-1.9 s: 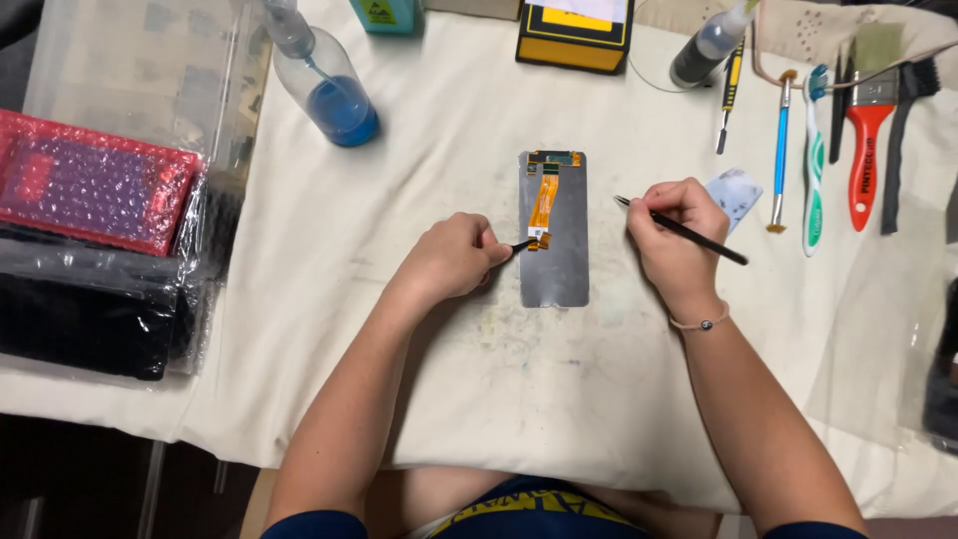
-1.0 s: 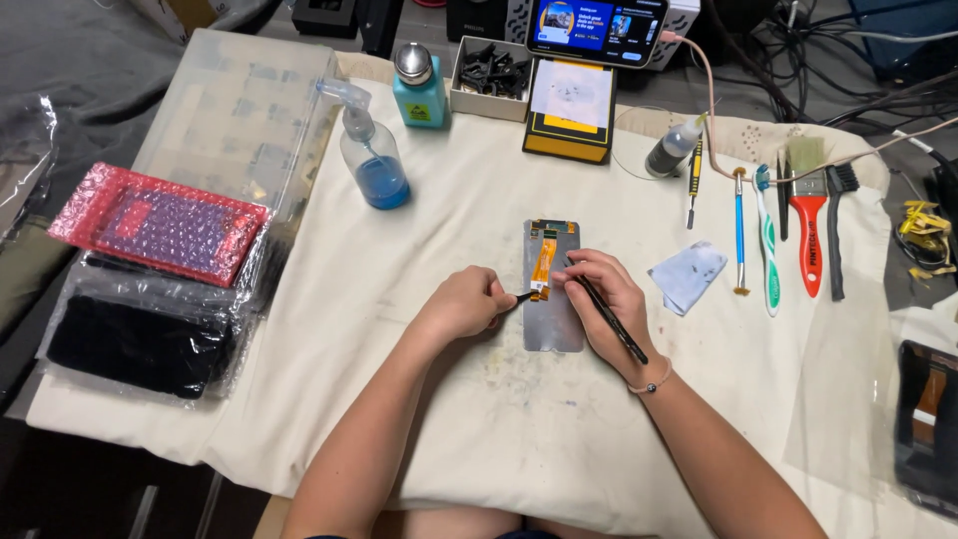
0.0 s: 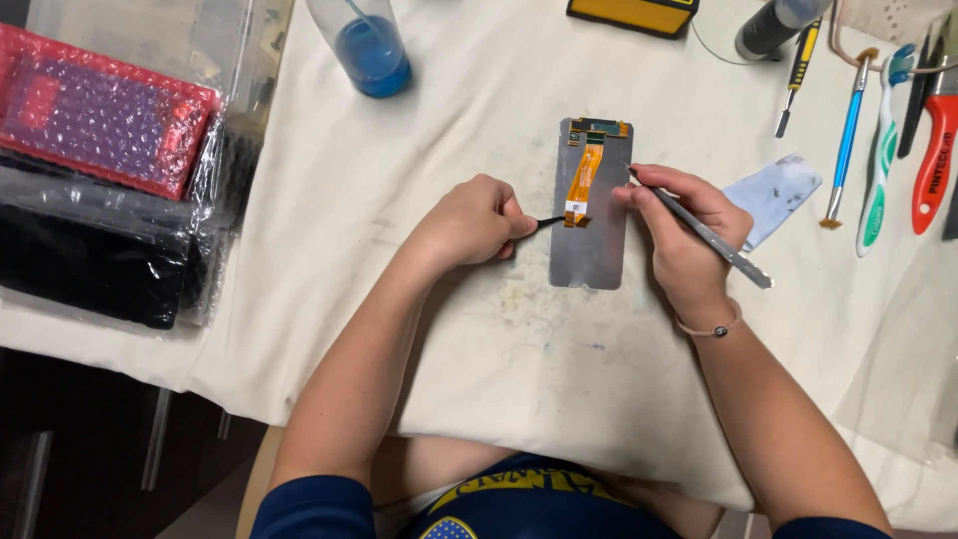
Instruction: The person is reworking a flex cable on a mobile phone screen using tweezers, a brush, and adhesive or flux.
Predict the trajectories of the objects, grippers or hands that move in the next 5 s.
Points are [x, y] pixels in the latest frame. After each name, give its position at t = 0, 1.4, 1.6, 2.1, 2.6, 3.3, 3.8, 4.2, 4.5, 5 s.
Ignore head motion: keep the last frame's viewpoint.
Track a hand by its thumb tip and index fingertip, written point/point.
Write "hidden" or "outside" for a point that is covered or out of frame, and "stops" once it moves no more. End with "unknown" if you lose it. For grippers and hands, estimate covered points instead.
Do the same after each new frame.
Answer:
straight black tweezers: [700, 229] [664, 211] stops
right hand: [641, 190]/[643, 182] [585, 212]/[591, 207] [587, 208]/[593, 209] stops

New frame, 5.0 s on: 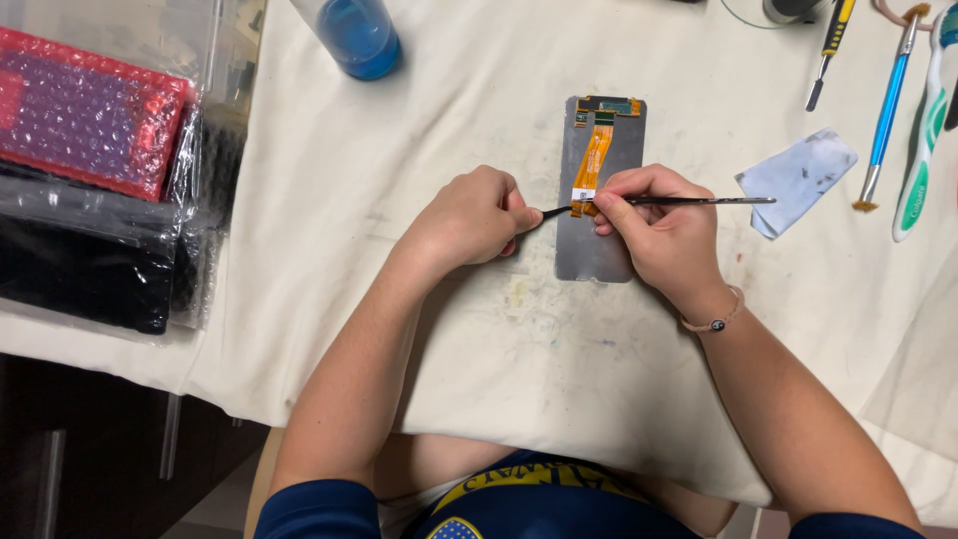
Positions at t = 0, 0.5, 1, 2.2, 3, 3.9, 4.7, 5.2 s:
phone screen with orange flex cable: [600, 189] [599, 188] [599, 189] [599, 188] [600, 189] [594, 207] [586, 219] [586, 219]
curved black tweezers: [540, 216] [540, 215] [539, 215] [539, 214] [540, 215] [511, 227] [486, 149] [488, 156]
straight black tweezers: [683, 201] [680, 202] [680, 204] [671, 208] [670, 210] [723, 197] [727, 177] [694, 174]
left hand: [532, 217]/[521, 234] [531, 216]/[521, 233] [531, 216]/[521, 233] [532, 215]/[520, 232] [529, 211]/[515, 230] [509, 234]/[490, 244] [499, 157]/[486, 154] [504, 166]/[493, 158]
right hand: [600, 191]/[606, 198] [596, 194]/[602, 199] [600, 195]/[604, 202] [592, 195]/[598, 202] [594, 195]/[602, 202] [694, 159]/[711, 125] [717, 174]/[749, 104] [689, 161]/[756, 78]

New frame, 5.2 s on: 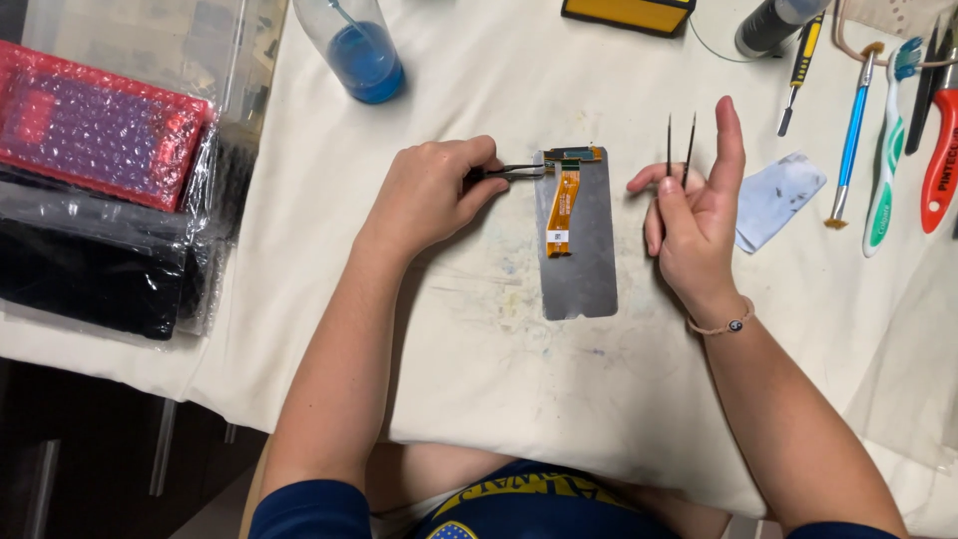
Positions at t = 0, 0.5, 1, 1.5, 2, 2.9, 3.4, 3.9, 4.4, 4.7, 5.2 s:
curved black tweezers: [485, 172] [476, 169] [484, 175] [480, 176] [502, 180] stops
straight black tweezers: [675, 192] [660, 198] [653, 199] [652, 201] [648, 213] [681, 128] [667, 129] [651, 160] [639, 168] [642, 165] [646, 163]
left hand: [500, 182]/[490, 174] [493, 184]/[486, 168] [495, 177]/[488, 183] [487, 175]/[485, 183] [500, 179]/[493, 187] [498, 187]/[488, 207] [500, 187]/[488, 209] [498, 187]/[488, 209] [496, 185]/[493, 205] stops
right hand: [671, 180]/[729, 105] [673, 178]/[651, 143] [665, 179]/[644, 151] [664, 181]/[641, 150] [668, 185]/[645, 158] [580, 153]/[581, 147] [577, 156]/[588, 150] [571, 173]/[578, 161] stops

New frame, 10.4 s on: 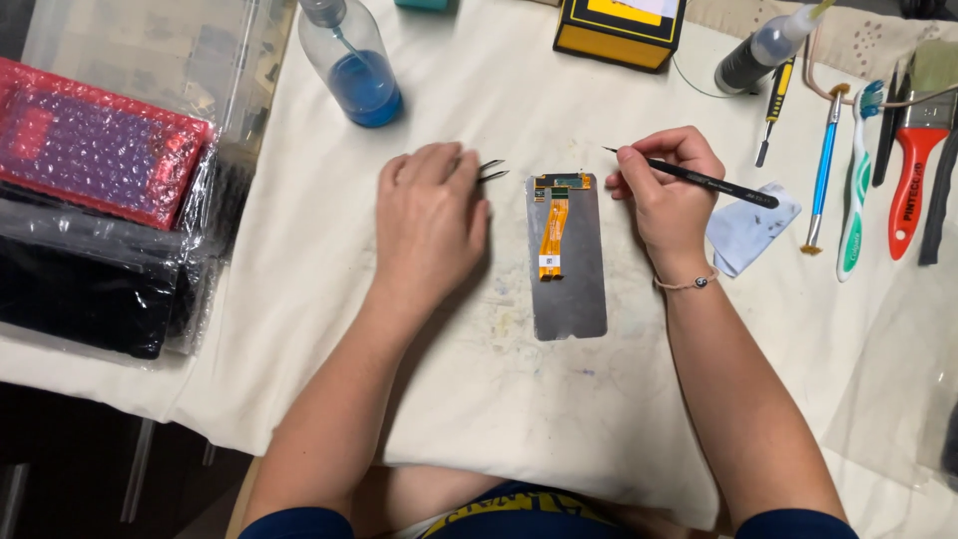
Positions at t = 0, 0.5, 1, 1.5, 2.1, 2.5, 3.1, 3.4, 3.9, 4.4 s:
phone screen with orange flex cable: [566, 256] [558, 251] [507, 220] stops
straight black tweezers: [695, 177] [695, 175] [684, 203] [684, 205] [683, 207] [688, 211] [685, 212] [685, 212] [684, 216] [692, 199]
left hand: [485, 206]/[476, 157] [578, 286]/[590, 216] [540, 256]/[570, 244] [550, 251]/[569, 247] [560, 247]/[571, 247] stops
right hand: [623, 149]/[635, 150] [623, 149]/[640, 144] [603, 212]/[608, 213] [602, 214]/[608, 214] [605, 216]/[613, 215] [607, 212]/[619, 215] [605, 214]/[618, 216] [603, 215]/[617, 217] [603, 216]/[616, 216] [615, 204]/[624, 195]

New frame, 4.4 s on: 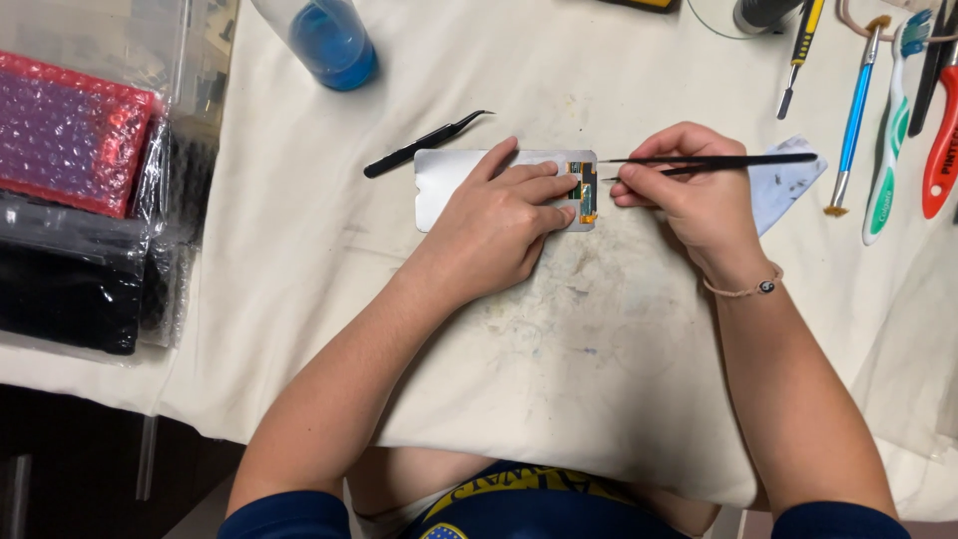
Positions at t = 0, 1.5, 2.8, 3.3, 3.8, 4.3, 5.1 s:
straight black tweezers: [709, 162] [697, 153] [698, 151] [695, 155] [692, 158] [671, 180] [734, 132]
left hand: [564, 221]/[570, 223] [563, 221]/[569, 223] [560, 222]/[570, 222] [559, 223]/[569, 223] [559, 221]/[568, 223] [555, 231]/[570, 221] [562, 193]/[560, 191]
right hand: [623, 170]/[633, 159] [614, 175]/[615, 171] [617, 176]/[619, 166] [611, 177]/[614, 173] [613, 193]/[615, 191] [607, 225]/[608, 221] [670, 153]/[667, 175]

